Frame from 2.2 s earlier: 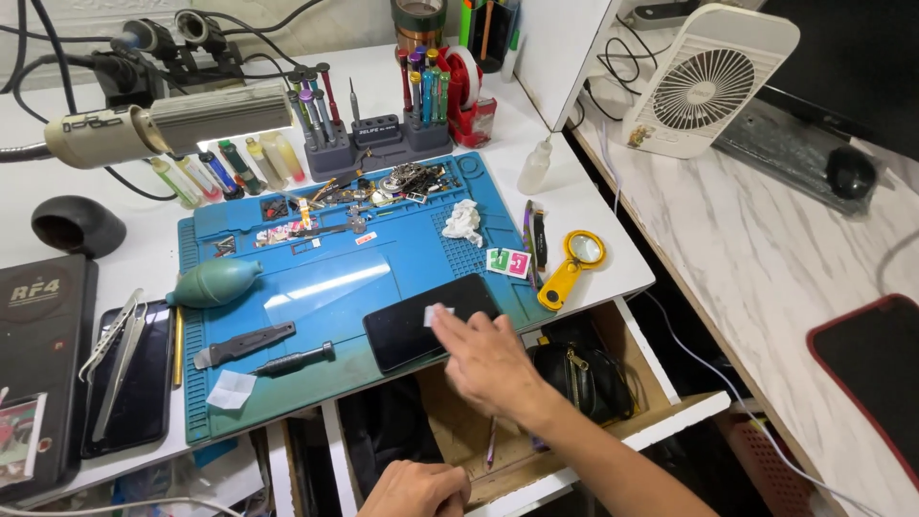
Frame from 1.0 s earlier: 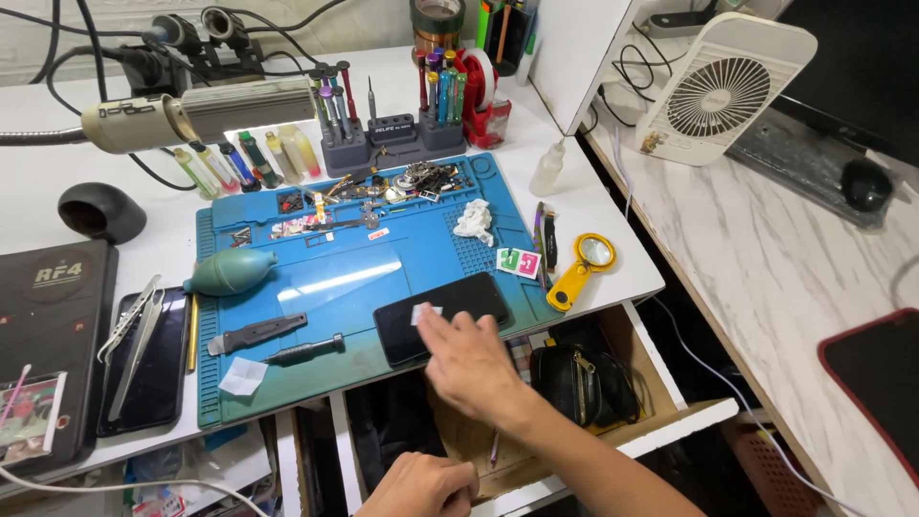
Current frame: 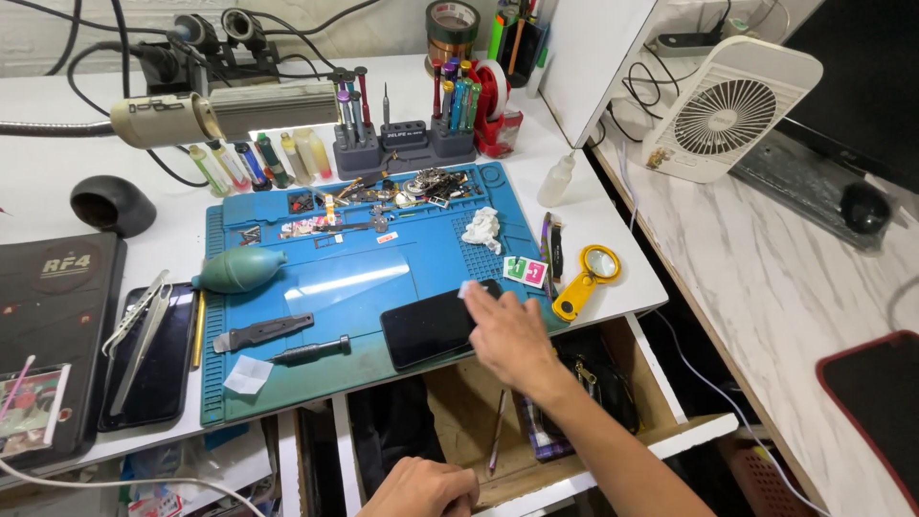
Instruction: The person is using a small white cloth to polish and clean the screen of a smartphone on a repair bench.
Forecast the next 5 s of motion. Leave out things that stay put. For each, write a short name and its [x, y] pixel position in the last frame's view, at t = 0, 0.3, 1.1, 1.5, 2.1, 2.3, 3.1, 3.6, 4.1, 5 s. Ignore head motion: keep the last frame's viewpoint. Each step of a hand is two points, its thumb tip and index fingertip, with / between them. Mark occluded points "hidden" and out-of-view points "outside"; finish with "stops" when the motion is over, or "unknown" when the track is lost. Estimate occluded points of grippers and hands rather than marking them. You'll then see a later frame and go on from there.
small white cleaning cloth: [468, 290] [413, 307] [382, 321] [482, 287] [487, 293] [436, 310] [392, 331] [452, 313] [492, 303] [451, 321]
left hand: [460, 498]/[458, 511] [451, 494]/[458, 508] [480, 501]/[459, 510] [482, 506]/[461, 510] [474, 503]/[460, 509] [447, 494]/[454, 511] stops
right hand: [479, 330]/[464, 293] [425, 348]/[408, 307] [392, 363]/[380, 324] [491, 324]/[482, 290] [499, 331]/[489, 297] [448, 360]/[430, 313] [400, 375]/[388, 330] [463, 359]/[447, 315] [502, 342]/[491, 306] [464, 372]/[446, 326]

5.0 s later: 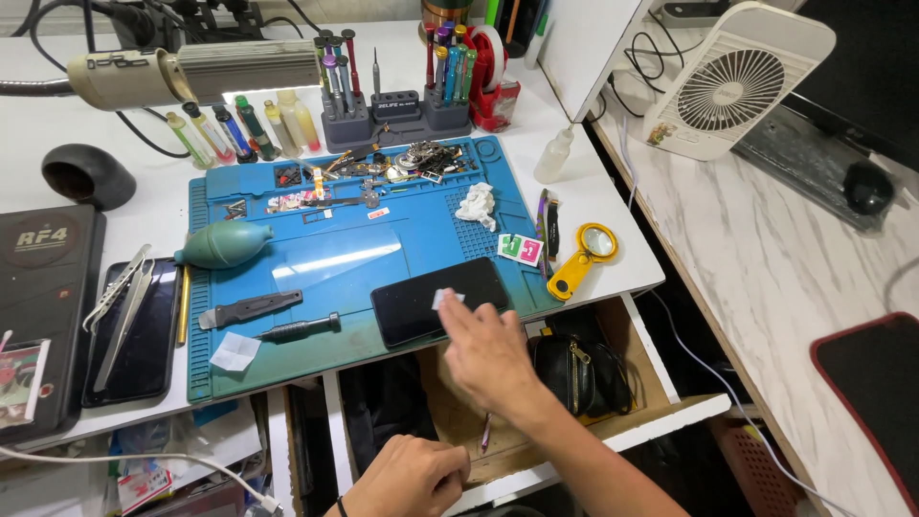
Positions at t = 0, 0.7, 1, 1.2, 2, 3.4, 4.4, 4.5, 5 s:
small white cleaning cloth: [445, 299] [405, 323] [437, 312] [452, 311] [452, 311] [487, 305] [475, 295] [490, 292] [385, 318]
right hand: [458, 350]/[440, 304] [419, 374]/[400, 324] [458, 363]/[436, 313] [465, 360]/[450, 314] [473, 362]/[451, 311] [500, 354]/[486, 307] [487, 344]/[470, 299] [499, 337]/[489, 294] [398, 365]/[383, 321]

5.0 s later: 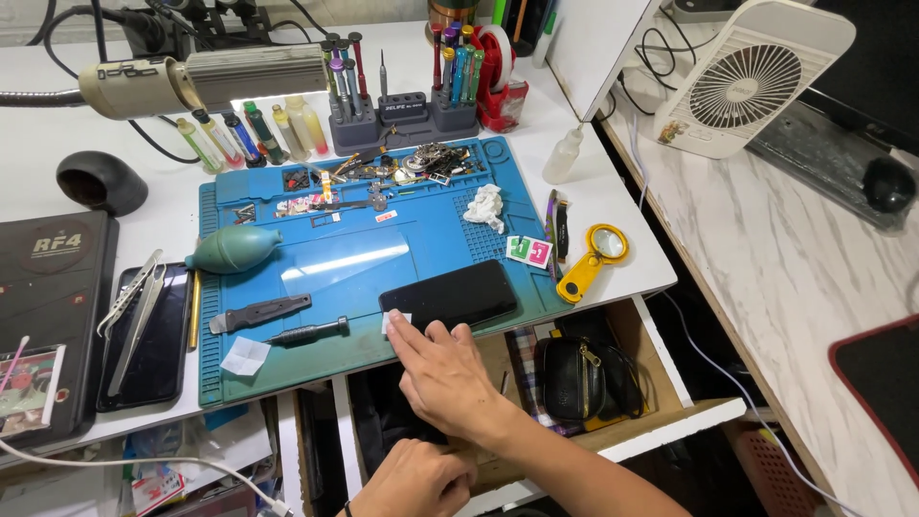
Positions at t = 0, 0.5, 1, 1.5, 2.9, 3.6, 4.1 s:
small white cleaning cloth: [393, 322] [465, 295] [430, 331] [393, 324] [487, 264] [409, 293] [397, 296]
left hand: [454, 475]/[454, 495] [451, 476]/[458, 495] [454, 473]/[457, 486] [453, 468]/[454, 482] [444, 470]/[450, 482] [445, 461]/[444, 474] [447, 463]/[449, 474]
right hand: [407, 368]/[392, 325] [479, 346]/[460, 298] [452, 379]/[428, 337] [414, 371]/[390, 329] [491, 306]/[486, 266] [417, 336]/[405, 291] [409, 339]/[392, 297]

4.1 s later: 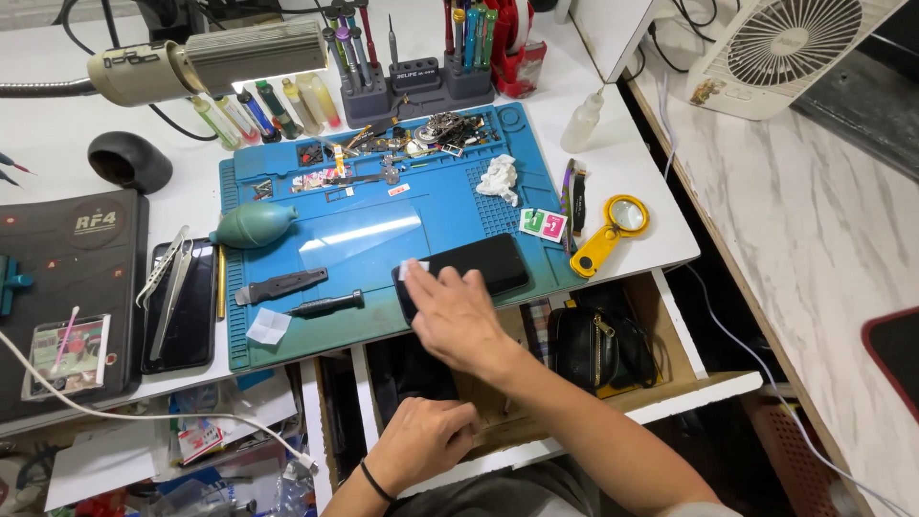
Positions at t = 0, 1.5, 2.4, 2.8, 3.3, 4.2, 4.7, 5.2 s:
small white cleaning cloth: [411, 269] [400, 278] [403, 279] [394, 275] [485, 242] [439, 257] [456, 275] [473, 266]
right hand: [422, 310]/[406, 269] [417, 320]/[397, 281] [420, 322]/[401, 282] [406, 319]/[392, 279] [496, 285]/[482, 245] [455, 301]/[438, 256] [476, 311]/[452, 278] [497, 300]/[468, 265]

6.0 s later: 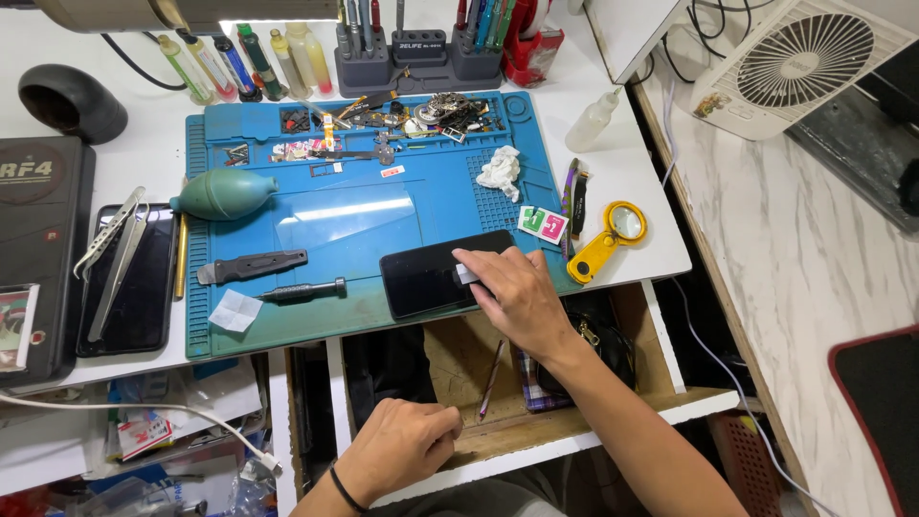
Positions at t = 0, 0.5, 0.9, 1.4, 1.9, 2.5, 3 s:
right hand: [477, 286]/[457, 250] [473, 280]/[456, 251] [475, 273]/[456, 251] [469, 309]/[456, 279] [472, 313]/[462, 277] [468, 294]/[463, 258] [478, 300]/[470, 265]

